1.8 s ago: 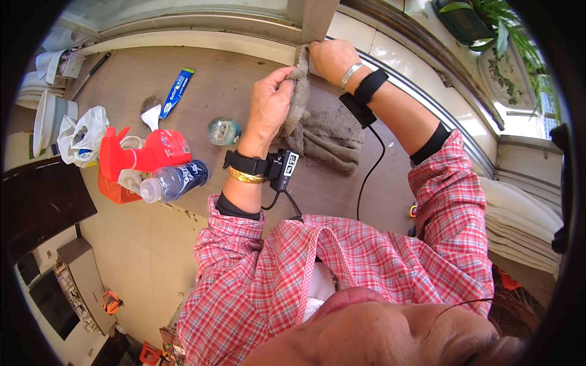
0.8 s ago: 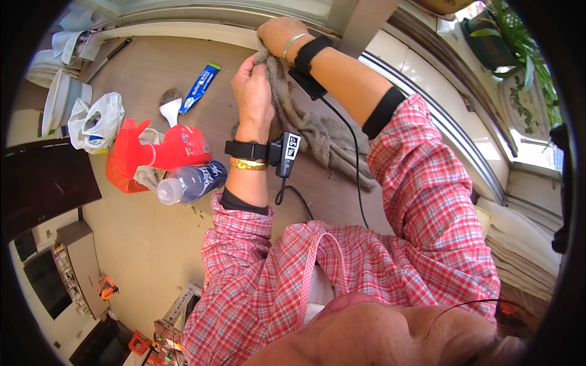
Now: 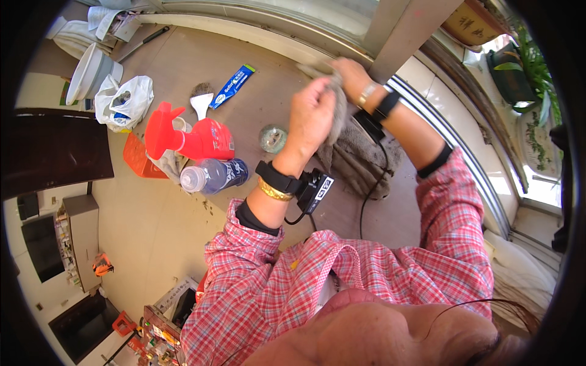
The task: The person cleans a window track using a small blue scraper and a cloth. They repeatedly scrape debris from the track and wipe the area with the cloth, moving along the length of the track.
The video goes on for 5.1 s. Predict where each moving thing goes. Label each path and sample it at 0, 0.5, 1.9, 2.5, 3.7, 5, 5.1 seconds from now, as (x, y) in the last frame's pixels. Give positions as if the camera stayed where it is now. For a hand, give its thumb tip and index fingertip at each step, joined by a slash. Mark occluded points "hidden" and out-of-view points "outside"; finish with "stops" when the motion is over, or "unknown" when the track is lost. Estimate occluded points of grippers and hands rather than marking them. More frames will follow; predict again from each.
grey-brown cloth: (348, 137) (328, 153) (327, 157) (327, 158) (328, 157) stops
left hand: (331, 89)/(337, 77) (223, 27)/(223, 23) (240, 27)/(237, 26) (257, 31)/(257, 30) (219, 24)/(221, 20) (225, 26)/(227, 19) (225, 25)/(228, 19)
right hand: (330, 77)/(323, 67) (351, 126)/(349, 123) (346, 126)/(350, 125) (345, 126)/(349, 124) (344, 125)/(348, 124) (296, 40)/(294, 41) (294, 39)/(292, 40)

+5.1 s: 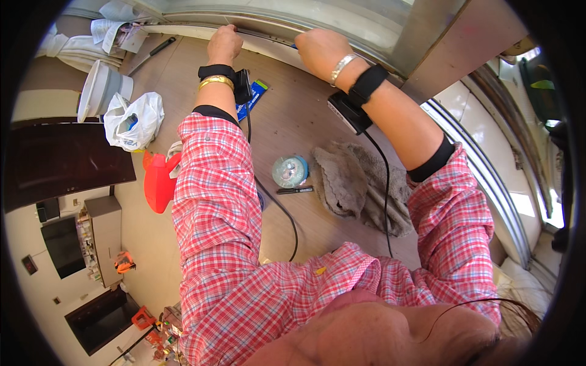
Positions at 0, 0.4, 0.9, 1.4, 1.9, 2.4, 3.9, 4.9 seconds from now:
small blue scraper: (294, 46) (265, 36) (275, 38) (265, 36) (264, 33) (263, 31) (263, 35) (418, 168)
left hand: (231, 35)/(235, 27) (232, 35)/(240, 30) (237, 32)/(243, 30) (246, 33)/(245, 30) (251, 34)/(251, 32) (255, 35)/(256, 32) (229, 31)/(236, 23) outside/(287, 3)
right hand: (308, 51)/(306, 51) (278, 42)/(279, 44) (286, 41)/(286, 41) (274, 41)/(275, 40) (287, 42)/(286, 41) (271, 39)/(276, 38) (274, 39)/(275, 40) (421, 182)/(422, 172)

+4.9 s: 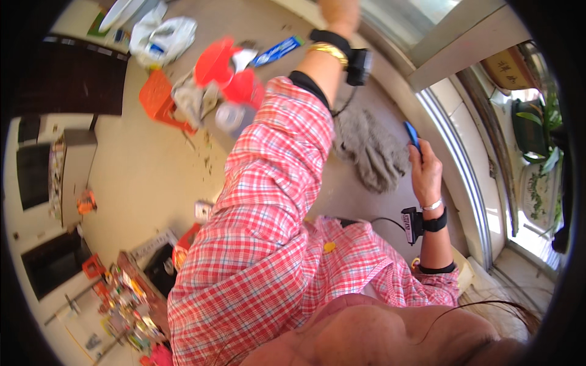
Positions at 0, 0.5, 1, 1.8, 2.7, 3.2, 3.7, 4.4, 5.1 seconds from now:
small blue scraper: (412, 135) (454, 199) (411, 186) (277, 126) (372, 72) (361, 38) (342, 25) (343, 29) (336, 23)
left hand: outside (226, 239)/(231, 236) (165, 246)/(167, 247) (193, 112)/(187, 86) (235, 3)/outside outside (303, 8)/(309, 8) (305, 9)/(313, 12) (303, 7)/(308, 7)
right hand: (413, 146)/(414, 140) (443, 207)/(442, 200) (403, 196)/(403, 189) (253, 131)/(280, 102) (373, 82)/(381, 71) (367, 43)/(373, 38) (350, 30)/(352, 32) (354, 34)/(355, 35) (358, 36)/(356, 39)

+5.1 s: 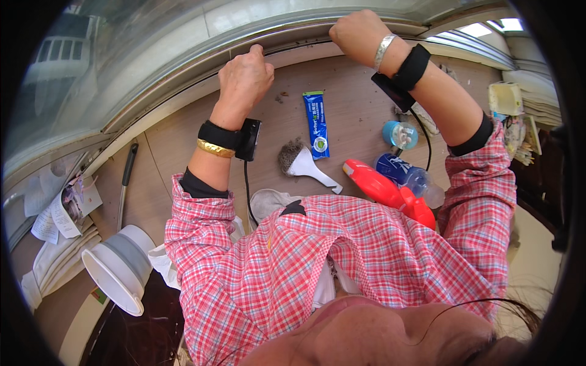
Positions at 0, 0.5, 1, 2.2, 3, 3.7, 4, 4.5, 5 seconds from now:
small blue scraper: (307, 42) (298, 43) (344, 38) hidden (297, 47) (322, 41) (319, 41) (323, 44) (357, 65)
left hand: (263, 62)/(258, 55) (263, 61)/(263, 54) (266, 64)/(271, 56) (261, 62)/(259, 55) (268, 67)/(272, 57) (271, 58)/(267, 54) (294, 53)/(290, 45) (296, 49)/(295, 45) (310, 42)/(317, 48)
right hand: (346, 35)/(345, 39) (315, 39)/(307, 37) (357, 33)/(351, 31) (321, 43)/(324, 44) (316, 42)/(309, 35) (338, 36)/(338, 37) (341, 35)/(333, 34) (346, 53)/(331, 40) (366, 71)/(364, 63)

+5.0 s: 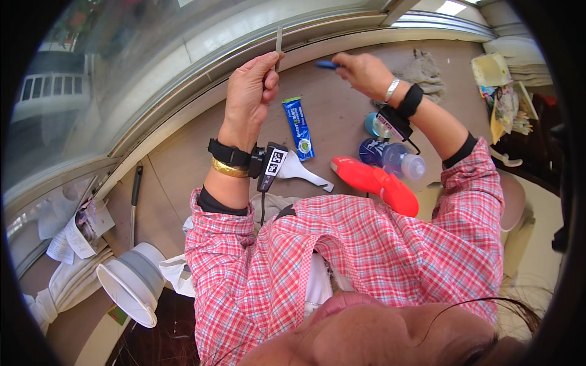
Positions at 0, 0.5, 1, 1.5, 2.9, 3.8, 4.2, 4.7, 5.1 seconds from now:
small blue scraper: (327, 65) (342, 101) stops
thin metal strip: (278, 48) (335, 60) (449, 74) (487, 125) (482, 151) (468, 238) (457, 280) (434, 290) (421, 295)
left hand: (273, 53)/(282, 56) (322, 72)/(331, 79) (313, 114)/(295, 116) (493, 111)/(480, 103) (211, 184)/(201, 163) (272, 193)/(266, 158) (332, 205)/(332, 168) (410, 215)/(412, 189) (479, 229)/(479, 216)
right hand: (338, 70)/(336, 62) (357, 59)/(345, 53) (470, 87)/(461, 81) (490, 143)/(485, 129) (487, 154)/(487, 150) (473, 240)/(474, 239) (459, 284)/(458, 285) (436, 286)/(436, 286) (421, 293)/(420, 293)

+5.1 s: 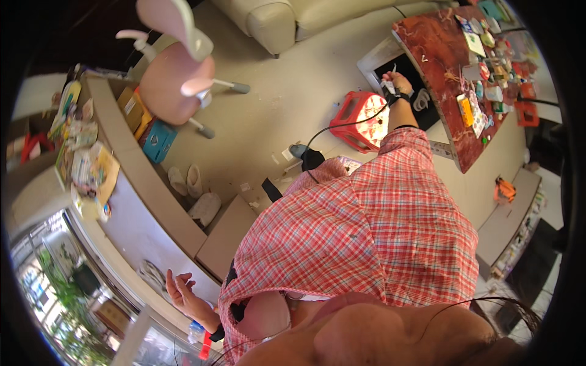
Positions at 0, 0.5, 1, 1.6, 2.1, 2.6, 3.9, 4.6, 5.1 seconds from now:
grey-brown cloth: (154, 276) (154, 276) (154, 276) (154, 276) (154, 276) (154, 276) (154, 276) (154, 283) (163, 303)
small blue scraper: (193, 311) (193, 311) (193, 311) (193, 311) (193, 311) (193, 311) (163, 307) (116, 270) (132, 285)
thin metal strip: (394, 70) (434, 77) hidden hidden hidden hidden hidden hidden hidden
left hand: (175, 278)/(169, 270) (173, 205)/(168, 198) (178, 236)/(190, 244) (206, 282)/(203, 281) (190, 291)/(189, 291) (189, 286)/(191, 287) (197, 300)/(198, 300) (168, 289)/(167, 292) (178, 342)/(178, 341)
right hand: (389, 73)/(391, 71) (425, 75)/(430, 82) (349, 83)/(349, 88) (180, 139)/(178, 140) (135, 241)/(135, 240) (142, 267)/(143, 267) (159, 299)/(160, 298) (114, 262)/(115, 264) (130, 278)/(131, 281)

